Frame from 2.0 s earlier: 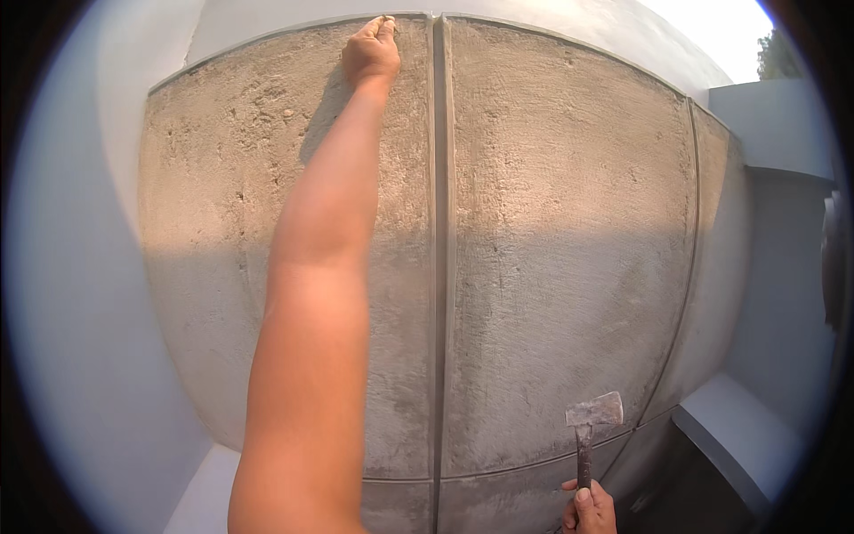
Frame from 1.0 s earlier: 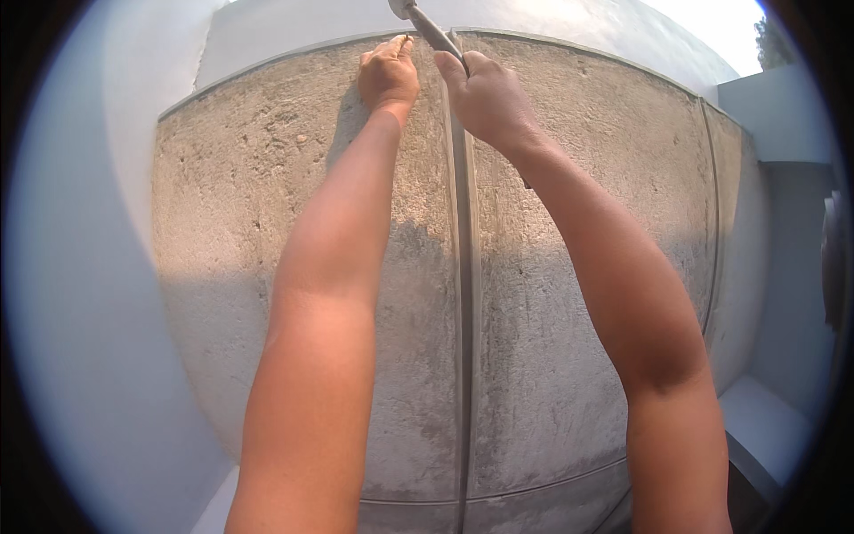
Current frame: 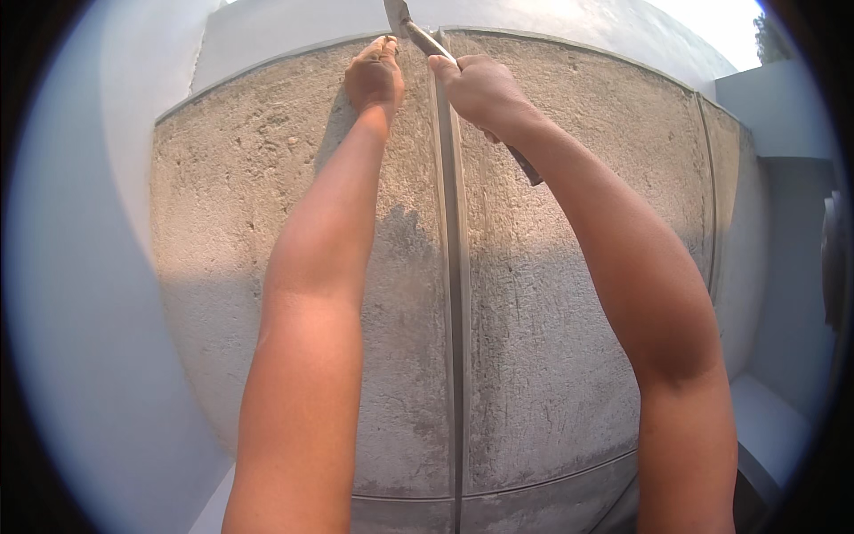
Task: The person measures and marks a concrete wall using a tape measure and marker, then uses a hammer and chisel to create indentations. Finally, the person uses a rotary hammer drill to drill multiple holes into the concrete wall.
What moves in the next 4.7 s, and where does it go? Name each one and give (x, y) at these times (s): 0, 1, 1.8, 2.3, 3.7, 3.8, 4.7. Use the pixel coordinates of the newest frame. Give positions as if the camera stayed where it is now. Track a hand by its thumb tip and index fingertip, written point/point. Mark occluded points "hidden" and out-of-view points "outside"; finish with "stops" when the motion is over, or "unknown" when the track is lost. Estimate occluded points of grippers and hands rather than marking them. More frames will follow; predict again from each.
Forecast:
hatchet-style hammer with dark handle: (427, 41) (411, 32) (490, 71) (553, 98) (568, 100) (568, 99) (508, 32)
small metal nail: (391, 39) (387, 35) hidden hidden (452, 34) (453, 34) (466, 36)
left hand: (390, 41)/(387, 38) (389, 39)/(385, 37) (356, 48)/(348, 49) (346, 46)/(344, 52) (456, 37)/(450, 34) (456, 37)/(451, 35) (466, 40)/(463, 39)
right hand: (433, 57)/(450, 96) (419, 55)/(442, 80) (495, 94)/(489, 123) (546, 118)/(527, 151) (559, 119)/(544, 154) (558, 118)/(544, 154) (513, 51)/(525, 81)

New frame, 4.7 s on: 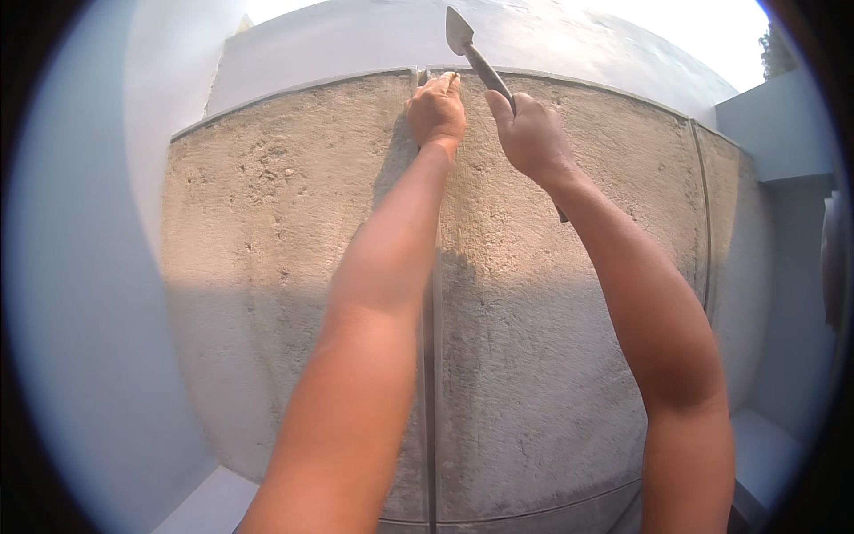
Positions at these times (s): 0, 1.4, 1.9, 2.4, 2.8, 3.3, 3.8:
hatchet-style hammer with dark handle: (486, 71) (481, 70) (469, 80) (475, 78) (478, 66) (477, 61) (507, 90)
right hand: (488, 90)/(504, 119) (492, 90)/(505, 126) (479, 100)/(495, 131) (484, 100)/(500, 129) (481, 84)/(500, 119) (482, 83)/(500, 119) (514, 109)/(526, 157)

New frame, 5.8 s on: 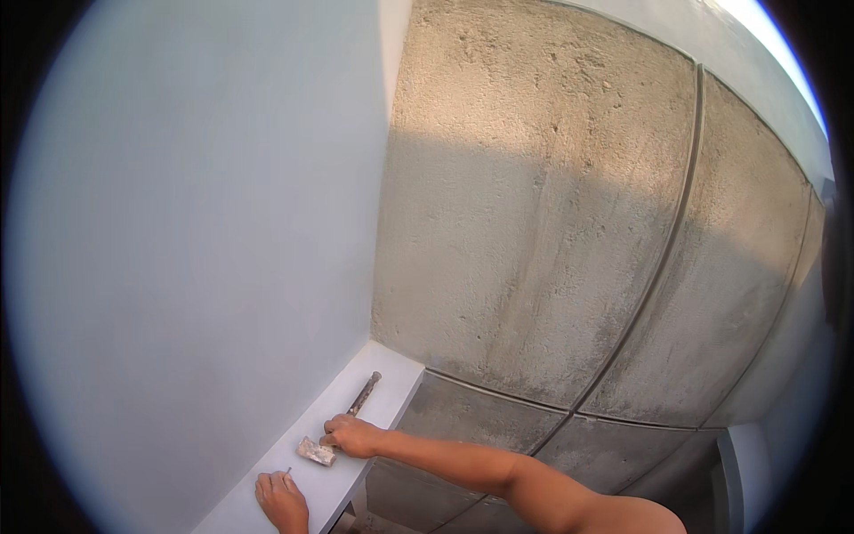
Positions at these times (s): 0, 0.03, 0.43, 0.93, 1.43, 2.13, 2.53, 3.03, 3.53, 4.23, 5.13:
hatchet-style hammer with dark handle: (350, 414) (347, 412) (333, 410) (330, 424) stops
green and black tape measure: hidden hidden hidden hidden hidden hidden hidden hidden hidden (536, 522) outside
left hand: (283, 479)/(278, 477) (284, 477)/(280, 475) (273, 478)/(271, 478) (263, 468)/(254, 463) (328, 435)/(301, 424) (534, 394)/(530, 380) (527, 477)/(526, 468) (564, 501)/(566, 493) (560, 517)/(562, 507) (540, 513)/(543, 521) outside
right hand: (335, 443)/(322, 441) (336, 444)/(323, 442) (311, 449)/(304, 443) (439, 525)/(433, 518) outside outside unknown

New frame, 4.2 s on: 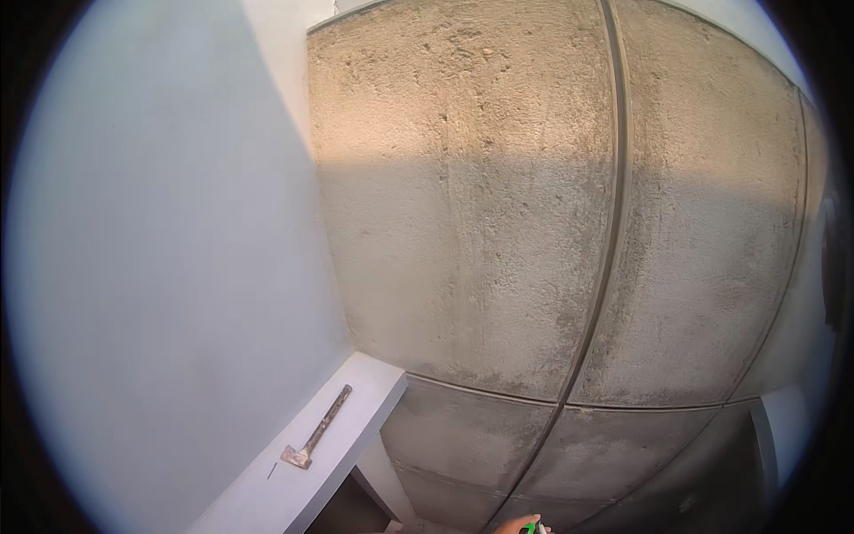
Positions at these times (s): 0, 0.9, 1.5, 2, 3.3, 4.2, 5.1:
green and black tape measure: (531, 529) outside outside outside outside (435, 515) (360, 261)
black marker pen: hidden outside (548, 507) (529, 521) outside (684, 461) (619, 294)
white pen cap: hidden outside (492, 526) (502, 524) hidden (652, 496) hidden
left hand: (538, 519)/(541, 528) outside (484, 526)/outside (494, 523)/outside outside (457, 493)/(459, 503) (353, 226)/(365, 237)
right hand: outside outside (538, 509)/(540, 510) (529, 515)/(529, 515) outside (685, 452)/(674, 452) (612, 303)/(610, 300)

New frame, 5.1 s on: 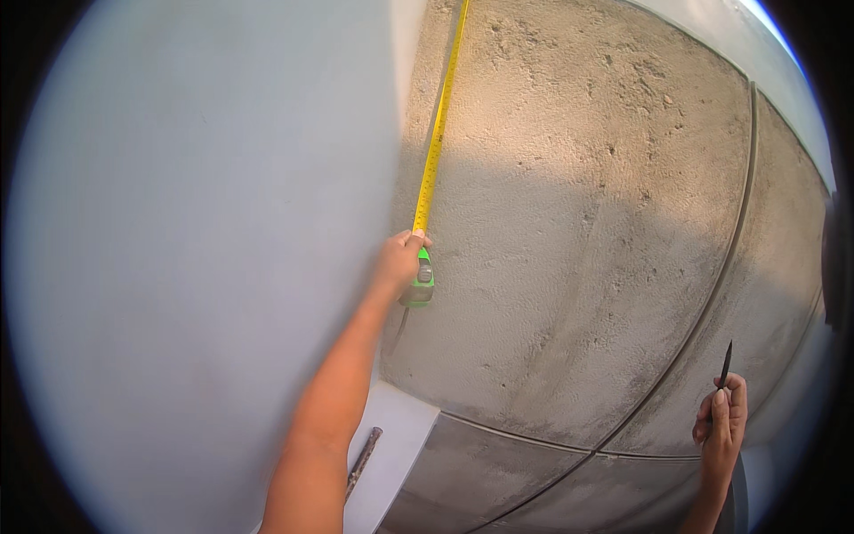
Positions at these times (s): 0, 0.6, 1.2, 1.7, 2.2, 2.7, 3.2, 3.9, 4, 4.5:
green and black tape measure: (419, 279) (430, 257) (436, 259) (443, 261) (446, 263) stops
black marker pen: (723, 376) (639, 241) (566, 117) outside outside stops
white pen cap: hidden hidden (581, 149) outside outside outside stops
left hand: (417, 232)/(424, 247) (424, 205)/(431, 225) (429, 204)/(436, 224) (432, 208)/(435, 228) (435, 207)/(438, 226) stops
right hand: (725, 386)/(717, 381) (651, 285)/(636, 255) (573, 102)/(550, 92) outside outside outside outside outside stops

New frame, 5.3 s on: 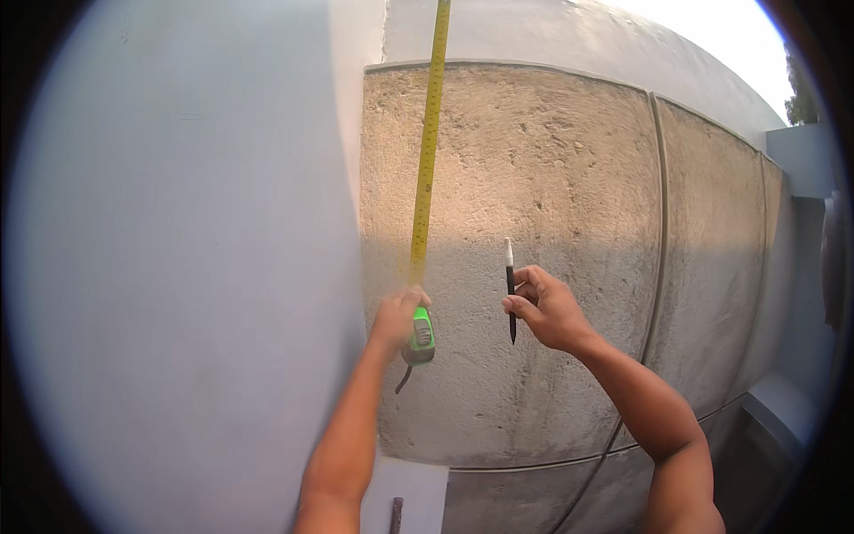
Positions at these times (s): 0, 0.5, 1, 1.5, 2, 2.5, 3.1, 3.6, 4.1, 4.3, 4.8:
green and black tape measure: (419, 336) (519, 397) (552, 387) (583, 377) (623, 159) (581, 85) (565, 77) (565, 68) (564, 61) stops
black marker pen: (511, 291) (528, 351) (544, 373) (485, 328) (478, 318) (486, 320) (471, 336) (438, 202) (387, 113) (387, 92) (385, 88)
white pen cap: (508, 252) (494, 322) (550, 368) (488, 315) (478, 295) (483, 302) (478, 328) (451, 243) hidden hidden hidden
left hand: (417, 285)/(427, 306) (528, 333)/(533, 343) (557, 391)/(550, 378) (492, 348)/(493, 323) (491, 335)/(491, 313) (507, 347)/(494, 334) (494, 326)/(469, 322) (459, 218)/(445, 191) (385, 141)/(385, 128) (381, 113)/(378, 101) (379, 105)/(375, 97)
right hand: (507, 296)/(509, 293) (545, 347)/(540, 344) (545, 396)/(510, 392) (598, 330)/(575, 351) (601, 133)/(625, 149) (565, 83)/(589, 82) (550, 78)/(570, 75) (549, 70)/(572, 68) (553, 65)/(569, 57) (551, 64)/(568, 57) (546, 64)/(569, 58)

